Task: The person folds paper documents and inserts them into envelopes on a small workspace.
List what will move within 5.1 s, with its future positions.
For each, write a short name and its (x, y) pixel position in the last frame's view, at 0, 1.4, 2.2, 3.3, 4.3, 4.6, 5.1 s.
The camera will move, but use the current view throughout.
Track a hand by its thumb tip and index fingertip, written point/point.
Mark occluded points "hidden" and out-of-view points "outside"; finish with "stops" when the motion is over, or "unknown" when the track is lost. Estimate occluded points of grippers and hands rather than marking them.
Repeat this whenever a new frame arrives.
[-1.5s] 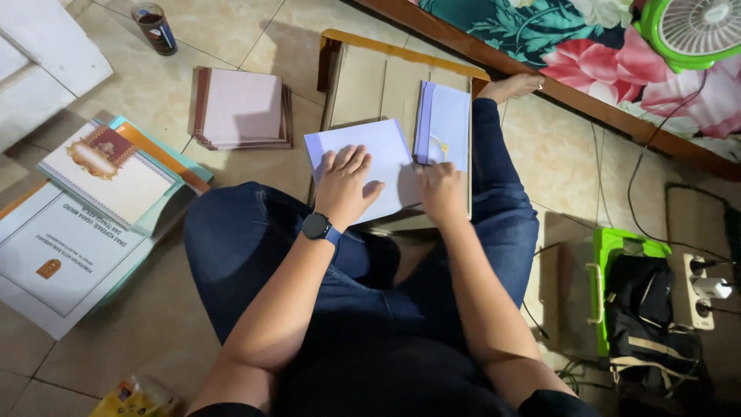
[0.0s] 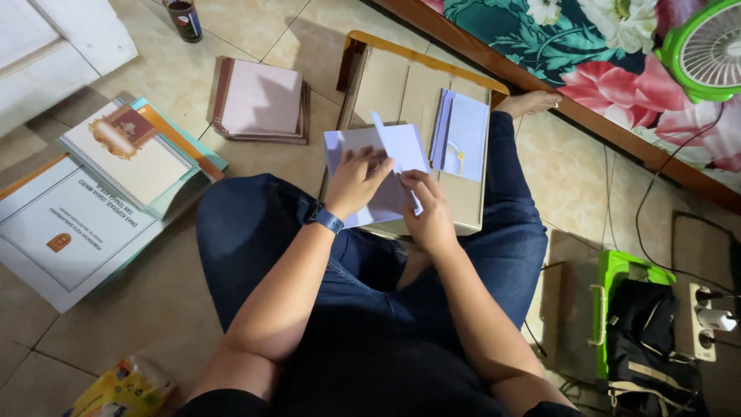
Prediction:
lavender invitation card: (370, 174) (348, 177) (351, 178) (357, 178) (469, 135) stops
left hand: (395, 160)/(388, 167) (370, 165)/(364, 140) (368, 167)/(364, 142) (346, 168)/(319, 152) (397, 183)/(390, 161) (401, 193)/(387, 156) (398, 192)/(386, 157)
right hand: (408, 205)/(399, 181) (389, 196)/(375, 171) (395, 198)/(379, 171) (381, 203)/(393, 190) (478, 155)/(484, 144) (465, 154)/(480, 153) (421, 184)/(428, 171)

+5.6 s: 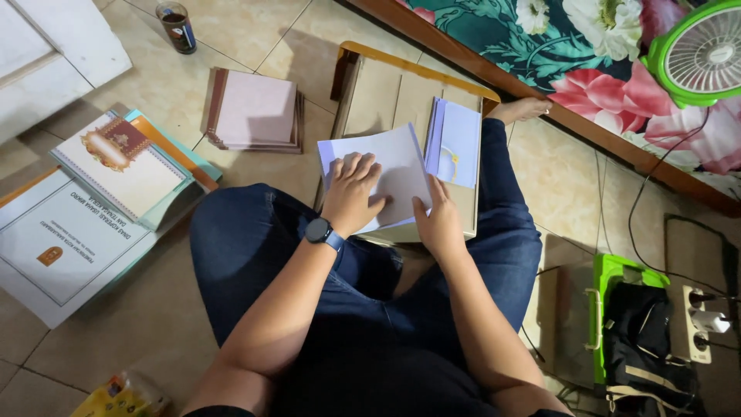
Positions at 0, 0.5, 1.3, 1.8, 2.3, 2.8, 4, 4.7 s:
lavender invitation card: (375, 178) (364, 184) (347, 187) (344, 185) (347, 184) (347, 185) (420, 161) (463, 140)
left hand: (387, 199)/(378, 168) (385, 176)/(384, 176) (360, 181)/(361, 156) (357, 174)/(357, 152) (360, 178)/(358, 153) (359, 175)/(358, 152) (410, 186)/(402, 172) (388, 190)/(391, 189)
right hand: (417, 202)/(430, 173) (401, 217)/(390, 180) (379, 213)/(369, 185) (368, 171)/(360, 143) (378, 191)/(365, 161) (383, 192)/(370, 166) (445, 177)/(446, 175) (446, 182)/(454, 169)

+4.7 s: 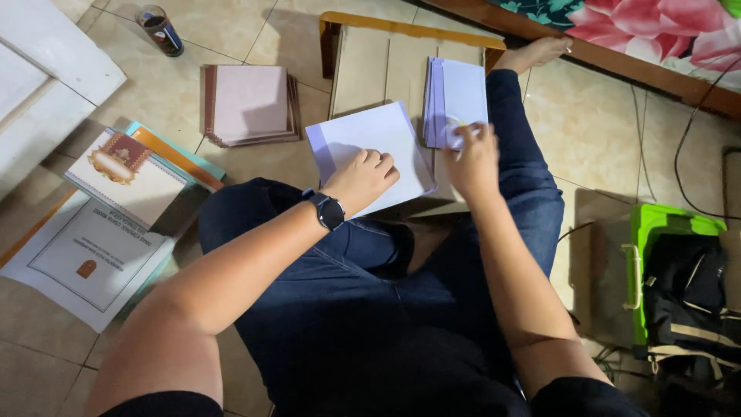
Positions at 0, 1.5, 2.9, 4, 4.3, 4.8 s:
lavender invitation card: (370, 159) (364, 161) (335, 175) (341, 172) stops
left hand: (385, 170)/(388, 168) (377, 176)/(371, 170) (361, 169)/(363, 148) (327, 160)/(312, 127) (331, 166)/(330, 135) (335, 174)/(336, 149)
right hand: (449, 153)/(456, 138) (424, 170)/(425, 147) (365, 207)/(366, 173) (360, 216)/(372, 170) (368, 207)/(379, 166) (405, 182)/(410, 155)

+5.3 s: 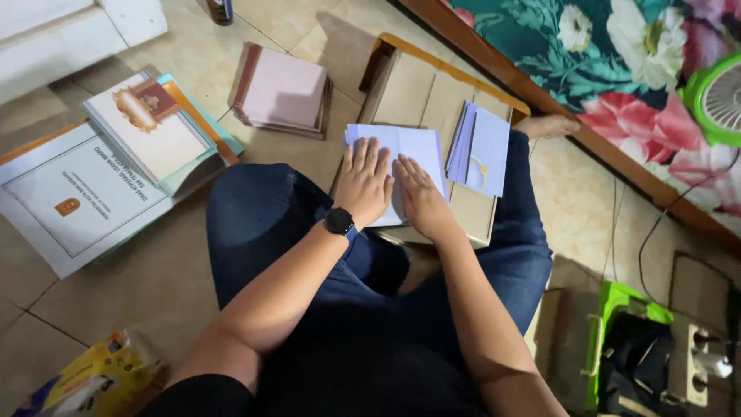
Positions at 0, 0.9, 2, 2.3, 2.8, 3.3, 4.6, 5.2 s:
lavender invitation card: (373, 175) (370, 178) (369, 172) (404, 164) (488, 144) (488, 151) stops
lavender invitation card: hidden hidden hidden (453, 170) (453, 170) (453, 170) (403, 176) (405, 176)
left hand: (392, 177)/(387, 149) (386, 175)/(383, 148) (357, 174)/(344, 160) (388, 183)/(380, 163) (422, 199)/(417, 170) (420, 203)/(407, 162) (404, 196)/(405, 170) (405, 193)/(405, 168)
right hand: (403, 190)/(396, 161) (392, 167)/(389, 138) (378, 214)/(378, 186) (407, 204)/(428, 168) (500, 172)/(505, 155) (438, 188)/(452, 184) (445, 199)/(450, 174) (441, 198)/(458, 175)

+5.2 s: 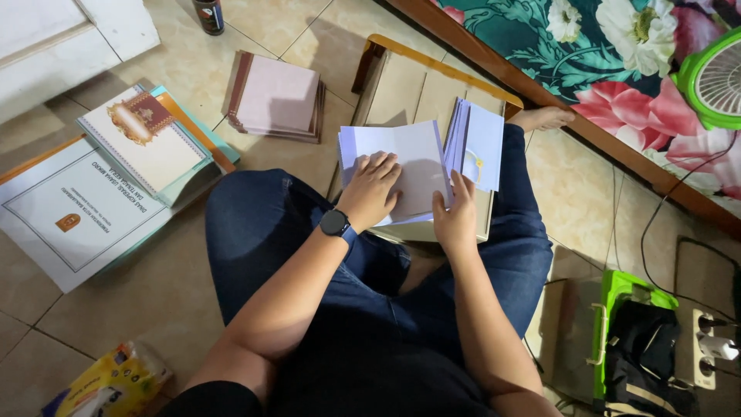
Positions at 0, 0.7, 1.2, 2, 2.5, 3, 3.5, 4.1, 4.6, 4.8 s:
lavender invitation card: (394, 174) (384, 176) (380, 172) (363, 174) (363, 172) (369, 176) (421, 161) (485, 145) stops
lavender invitation card: hidden hidden hidden hidden hidden hidden (421, 155) (421, 155) (398, 172) (390, 170)
left hand: (400, 191)/(399, 166) (403, 170)/(402, 174) (392, 177)/(389, 152) (381, 172)/(382, 147) (379, 169)/(379, 145) (354, 169)/(333, 152) (386, 166)/(380, 154) (412, 194)/(407, 164) (410, 195)/(401, 162) (410, 198)/(401, 166)
right hand: (435, 196)/(452, 172) (416, 214)/(411, 178) (407, 204)/(450, 169) (386, 169)/(381, 141) (390, 198)/(388, 167) (378, 211)/(379, 182) (416, 197)/(427, 170) (489, 167)/(500, 156) (431, 193)/(446, 175) (436, 196)/(433, 166)

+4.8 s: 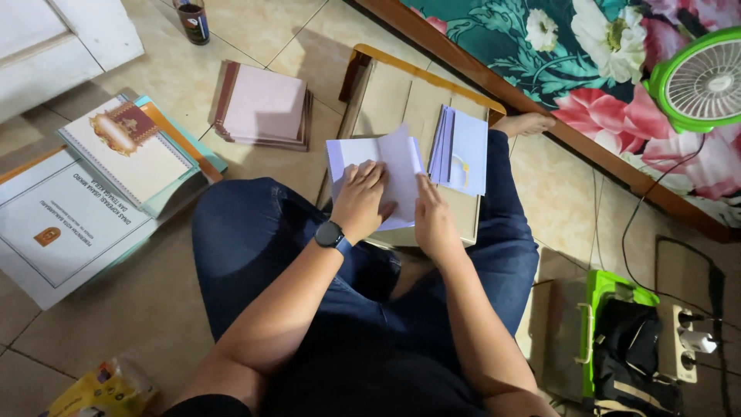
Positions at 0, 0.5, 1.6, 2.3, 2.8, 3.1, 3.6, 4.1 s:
lavender invitation card: (376, 180) (355, 186) (347, 188) (377, 177) (482, 145) (473, 152) stops
left hand: (394, 206)/(385, 174) (353, 172)/(361, 147) (368, 184)/(369, 164) (364, 174)/(355, 162) (399, 203)/(396, 185) (401, 207)/(391, 177) stops
right hand: (420, 203)/(417, 174) (387, 212)/(381, 193) (397, 218)/(380, 189) (384, 209)/(399, 173) (487, 166)/(491, 146) (468, 176)/(480, 162) (422, 205)/(435, 187) (426, 206)/(437, 192)

